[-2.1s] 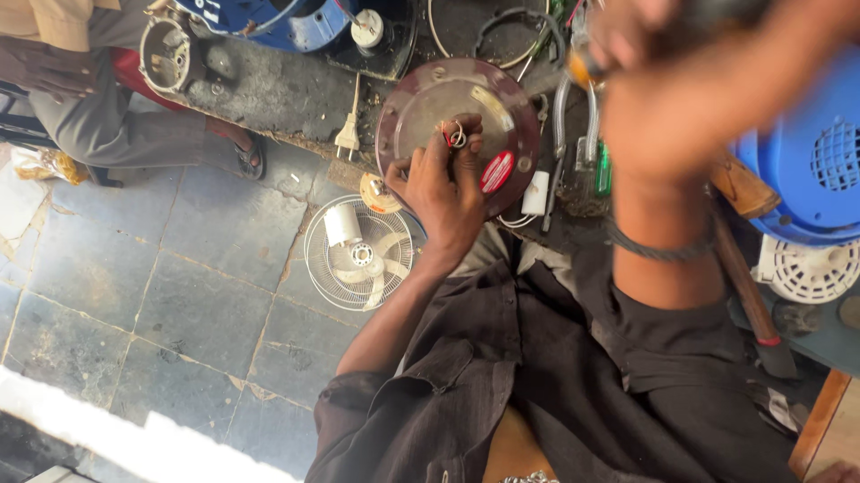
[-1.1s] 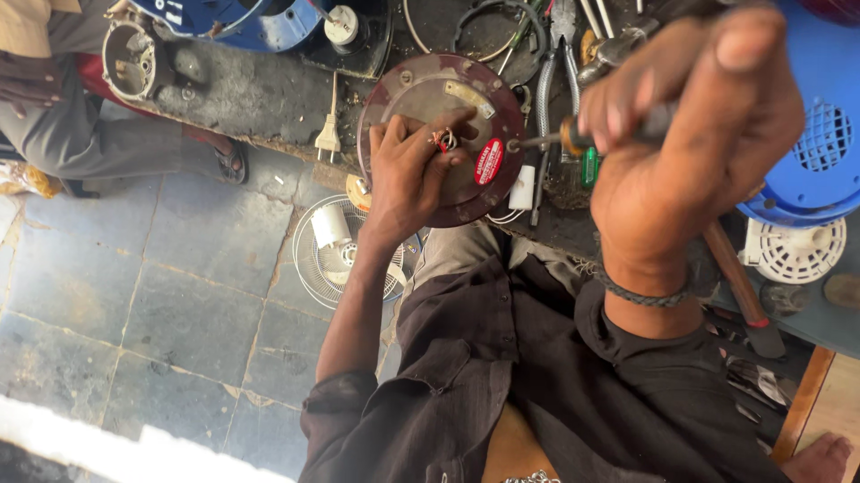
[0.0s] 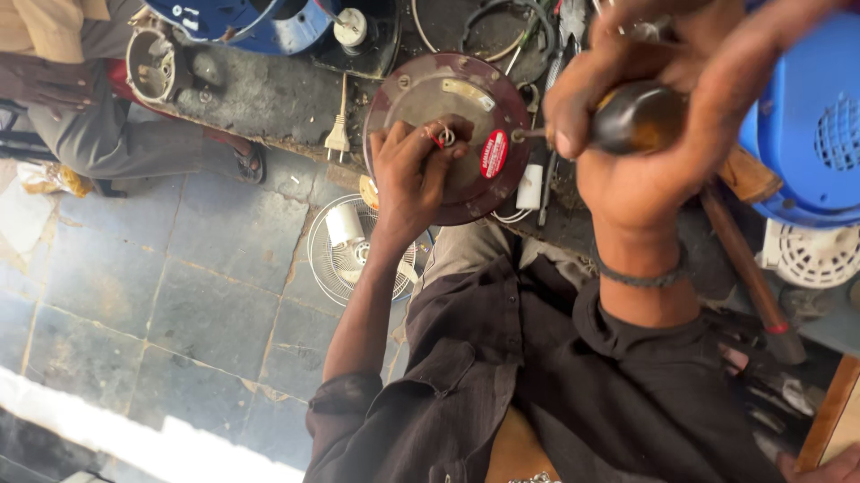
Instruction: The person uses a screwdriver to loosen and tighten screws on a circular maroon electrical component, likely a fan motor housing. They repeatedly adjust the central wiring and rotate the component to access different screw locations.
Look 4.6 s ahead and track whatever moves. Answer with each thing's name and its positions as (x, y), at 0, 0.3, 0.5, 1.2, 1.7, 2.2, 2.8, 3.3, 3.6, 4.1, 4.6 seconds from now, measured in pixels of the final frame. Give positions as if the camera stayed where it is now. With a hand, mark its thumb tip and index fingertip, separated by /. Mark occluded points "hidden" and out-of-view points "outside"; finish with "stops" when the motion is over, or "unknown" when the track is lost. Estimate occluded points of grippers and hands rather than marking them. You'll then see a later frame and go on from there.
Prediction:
screwdriver with black and amber handle: (607, 122) (609, 89) (586, 74) (669, 150) (613, 150) (588, 150) (503, 189) (597, 177) (594, 156) (587, 184) (574, 184)
left hand: (458, 151)/(463, 136) (458, 147)/(464, 130) (459, 145)/(465, 128) (482, 159)/(432, 110) (480, 127)/(459, 68) (485, 131)/(460, 72) (481, 126)/(466, 76) (438, 154)/(460, 112) (446, 143)/(442, 117) (450, 137)/(450, 113) (442, 144)/(455, 108)
right hand: (731, 83)/(656, 31) (717, 41)/(656, 6) (733, 20)/outside outside/(760, 106) (772, 127)/(662, 104) (704, 101)/(622, 156) (604, 353)/(567, 320) (745, 190)/(648, 117) (687, 179)/(625, 102) (696, 188)/(589, 154) (670, 187)/(559, 165)

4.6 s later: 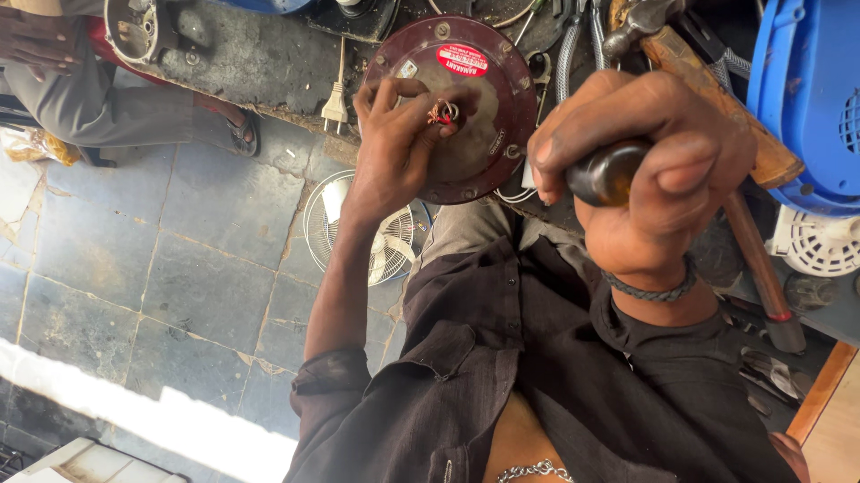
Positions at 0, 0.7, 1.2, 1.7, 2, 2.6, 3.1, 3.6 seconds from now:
screwdriver with black and amber handle: (589, 170) (618, 150) (611, 145) (568, 128) (582, 152) (598, 156) (599, 151) (612, 162)
left hand: (444, 123)/(458, 84) (448, 126)/(451, 99) (448, 128)/(446, 79) (457, 124)/(429, 95) (448, 120)/(459, 90) (455, 119)/(456, 85) (454, 130)/(458, 87) (474, 137)/(454, 85)
right hand: (702, 176)/(571, 148) (764, 130)/(621, 113) (716, 134)/(658, 112) (547, 146)/(572, 83) (589, 169)/(612, 157) (591, 180)/(635, 156) (586, 171)/(641, 113) (561, 186)/(616, 101)

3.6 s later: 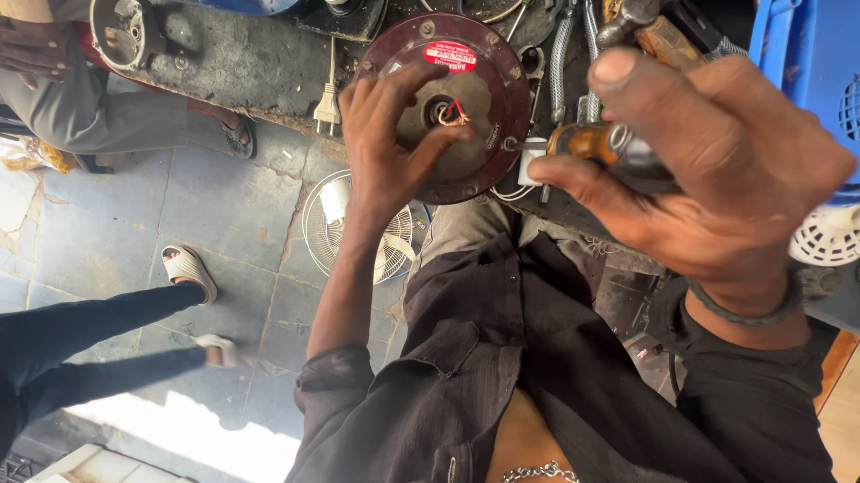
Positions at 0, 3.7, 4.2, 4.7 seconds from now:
round maroon fan motor housing: (442, 109) (431, 100) (432, 100) (433, 92)
left hand: (466, 129)/(442, 76) (414, 97)/(428, 54) (424, 70)/(419, 46) (433, 108)/(415, 72)

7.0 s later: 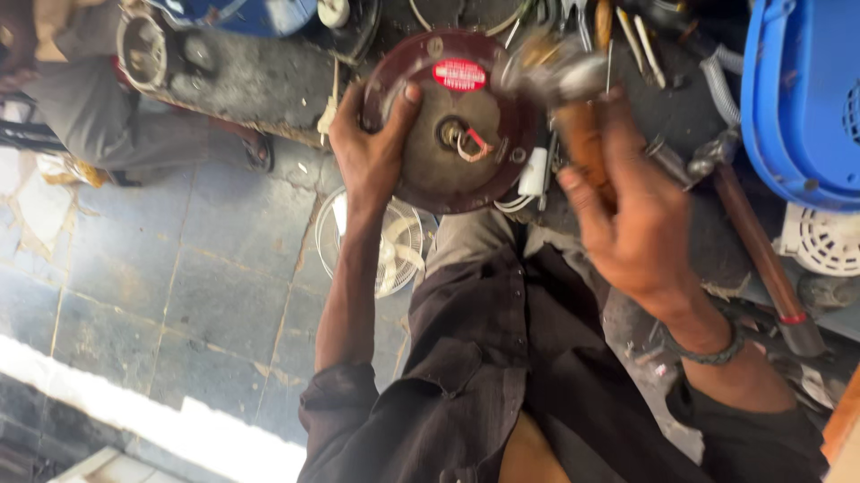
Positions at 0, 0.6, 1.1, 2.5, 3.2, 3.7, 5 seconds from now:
ball-peen hammer with thick wooden handle: (585, 141) (673, 134) (695, 125) (706, 132) stops
left hand: (416, 89)/(397, 77) (417, 112)/(382, 63) (444, 122)/(442, 99) (490, 124)/(494, 129) (458, 137)/(490, 145) (435, 55)/(491, 115) (515, 160)/(495, 131)
right hand: (569, 165)/(610, 97) (644, 153)/(696, 85) (678, 157)/(721, 108) (470, 182)/(504, 88) (476, 185)/(501, 94) (486, 181)/(518, 107) (707, 72)/(760, 12)

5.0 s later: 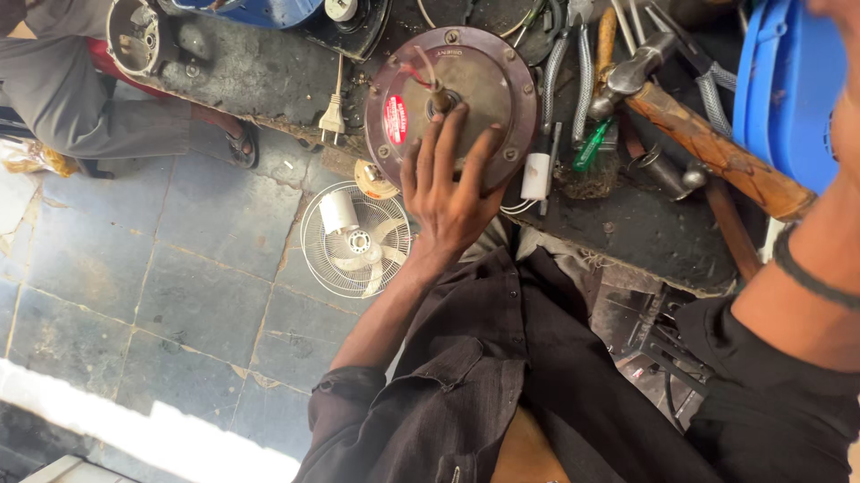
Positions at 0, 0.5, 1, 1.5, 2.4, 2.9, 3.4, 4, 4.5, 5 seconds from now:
screwdriver with black and amber handle: hidden (617, 109) (593, 130) (557, 116) (559, 126) (581, 85) (607, 102) (652, 132) (553, 171) (569, 170)
left hand: (509, 161)/(493, 131) (515, 166)/(510, 136) (515, 167)/(511, 133) (513, 162)/(510, 133) (513, 163)/(510, 139) (515, 162)/(514, 133) (511, 164)/(508, 142) (507, 165)/(511, 142) (511, 170)/(517, 148) (505, 176)/(507, 150)
right hand: (696, 76)/(743, 21) (594, 138)/(640, 67) (580, 146)/(602, 108) (529, 147)/(499, 72) (539, 146)/(532, 77) (570, 118)/(585, 68) (535, 179)/(517, 127) (595, 204)/(588, 184) (589, 191)/(560, 183) (548, 241)/(519, 233)

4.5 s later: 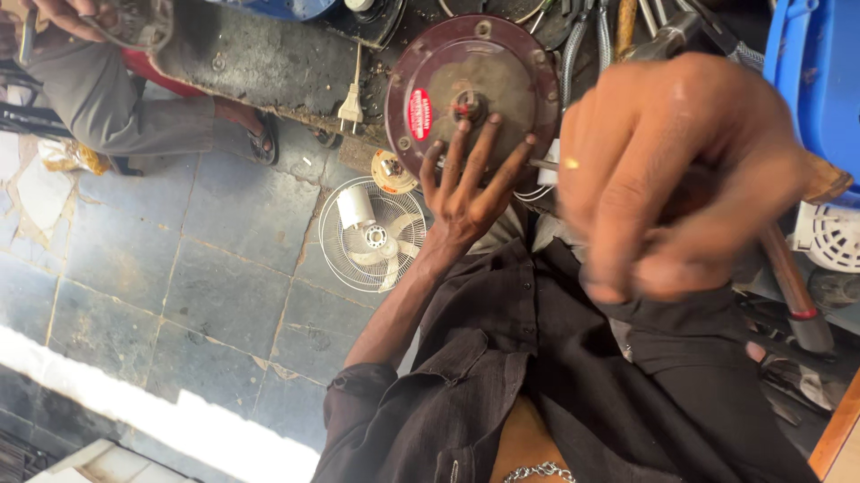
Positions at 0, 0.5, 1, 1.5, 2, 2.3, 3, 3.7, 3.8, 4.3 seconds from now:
screwdriver with black and amber handle: (551, 165) (566, 163) (583, 161) (574, 165) (552, 149) (557, 152) (567, 157) hidden hidden hidden
left hand: (518, 164)/(523, 143) (512, 171)/(514, 144) (504, 168)/(522, 147) (506, 170)/(523, 151) (509, 167)/(520, 143) (495, 165)/(523, 144) (507, 168)/(522, 147) stops
right hand: (585, 184)/(559, 177) (540, 233)/(516, 226) (692, 93)/(619, 96) (660, 152)/(610, 131) (616, 236)/(600, 248) (570, 227)/(568, 232) (589, 156)/(570, 157) (565, 253)/(522, 244) (602, 306)/(568, 291) (597, 276)/(547, 266)

